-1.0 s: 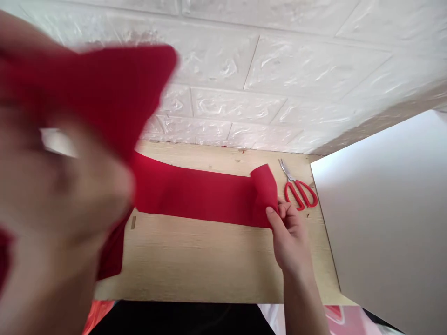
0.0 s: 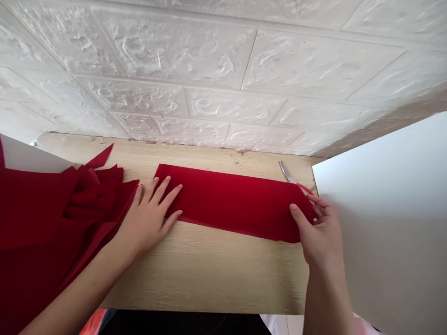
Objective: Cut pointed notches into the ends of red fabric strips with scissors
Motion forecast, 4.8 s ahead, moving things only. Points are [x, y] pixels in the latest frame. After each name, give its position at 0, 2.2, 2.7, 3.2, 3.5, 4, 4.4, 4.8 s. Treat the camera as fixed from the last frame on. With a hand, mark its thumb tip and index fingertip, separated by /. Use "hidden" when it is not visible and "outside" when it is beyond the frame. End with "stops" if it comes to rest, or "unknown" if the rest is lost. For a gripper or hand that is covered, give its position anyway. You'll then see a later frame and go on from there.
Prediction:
long red fabric strip: [230, 202] [166, 183] [167, 183] [179, 183] stops
right hand: [289, 200]/[302, 197] [260, 187]/[268, 188] [261, 186]/[268, 190] [261, 186]/[269, 193] [260, 185]/[269, 194] [263, 191]/[266, 192] stops

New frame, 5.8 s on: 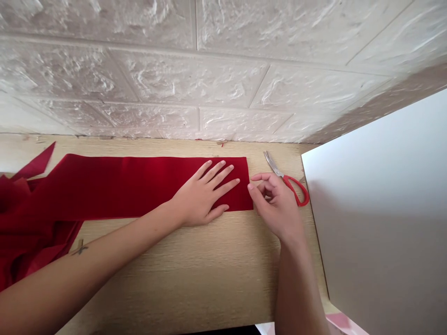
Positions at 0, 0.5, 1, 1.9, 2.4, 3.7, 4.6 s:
long red fabric strip: [144, 187] [143, 185] [145, 184] [167, 186] [167, 187] [161, 187] [155, 188]
left hand: [230, 206]/[239, 180] [230, 206]/[235, 179] [210, 197]/[209, 164] [115, 180]/[107, 154] [120, 193]/[111, 161] [129, 212]/[134, 176] [134, 218]/[136, 176]
right hand: [248, 182]/[249, 181] [231, 161]/[227, 144] [216, 163]/[222, 148] [210, 167]/[221, 149] [210, 169]/[222, 149] [203, 170]/[210, 152] [216, 164]/[219, 168]

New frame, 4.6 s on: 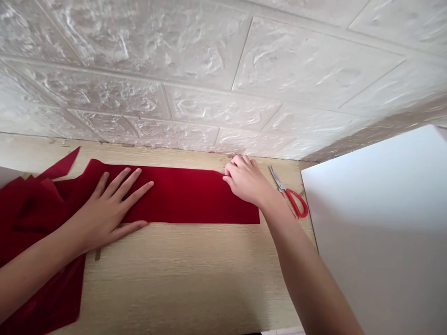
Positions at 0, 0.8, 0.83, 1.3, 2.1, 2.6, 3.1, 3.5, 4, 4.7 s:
long red fabric strip: [171, 195] [207, 190] [206, 190] [205, 189] [193, 183] [189, 180] [188, 180] [189, 180] [189, 181] [194, 182]
left hand: [150, 224]/[154, 183] [165, 202]/[165, 173] [165, 202]/[165, 173] [165, 202]/[164, 172] [157, 202]/[155, 162] [153, 196]/[155, 161] [155, 196]/[156, 160] [157, 197]/[156, 159] [156, 197]/[155, 160] [155, 197]/[153, 162]
right hand: [227, 176]/[229, 179] [245, 174]/[246, 168] [242, 175]/[243, 167] [226, 190]/[230, 169] [241, 199]/[249, 171] [244, 194]/[249, 174] [245, 192]/[251, 174] [244, 191]/[252, 172] [245, 191]/[253, 172] [248, 188]/[253, 173]

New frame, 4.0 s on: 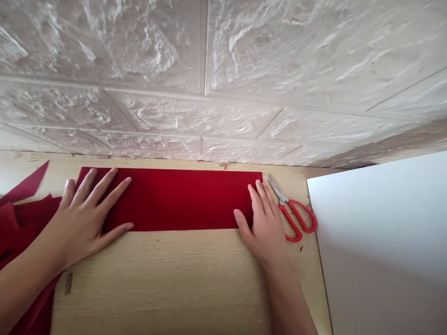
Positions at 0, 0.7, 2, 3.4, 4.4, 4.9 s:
left hand: [133, 219]/[130, 176] [133, 217]/[129, 178] [134, 219]/[128, 179] [121, 193]/[89, 166] [121, 199]/[91, 167] [127, 200]/[92, 166]
right hand: [237, 208]/[248, 184] [240, 205]/[248, 185] [213, 197]/[222, 173] [228, 197]/[248, 177] [235, 197]/[258, 177] [236, 197]/[258, 178]

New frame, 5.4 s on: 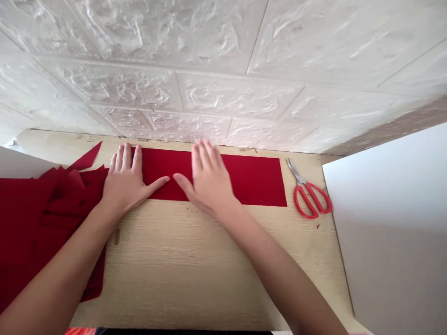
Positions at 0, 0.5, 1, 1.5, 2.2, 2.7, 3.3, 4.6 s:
right hand: [180, 172]/[200, 146] [247, 171]/[257, 155] [258, 172]/[273, 155] [261, 172]/[273, 155] [337, 174]/[297, 166] [304, 175]/[274, 173] [304, 173]/[274, 174] [239, 172]/[248, 156]

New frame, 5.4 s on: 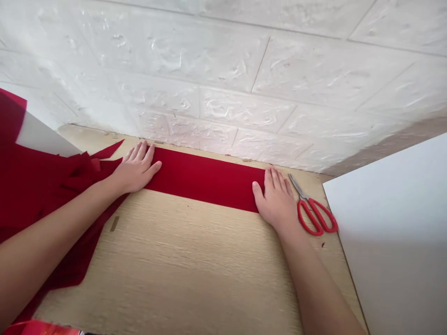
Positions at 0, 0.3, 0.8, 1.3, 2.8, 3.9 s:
left hand: [159, 160]/[150, 145] [189, 162]/[186, 140] [187, 167]/[178, 149] [170, 161]/[160, 145] [191, 194]/[193, 200] [197, 190]/[196, 197]
right hand: [257, 183]/[267, 170] [257, 183]/[268, 169] [257, 183]/[269, 169] [257, 182]/[268, 170] [229, 202]/[226, 202] [230, 196]/[227, 198]

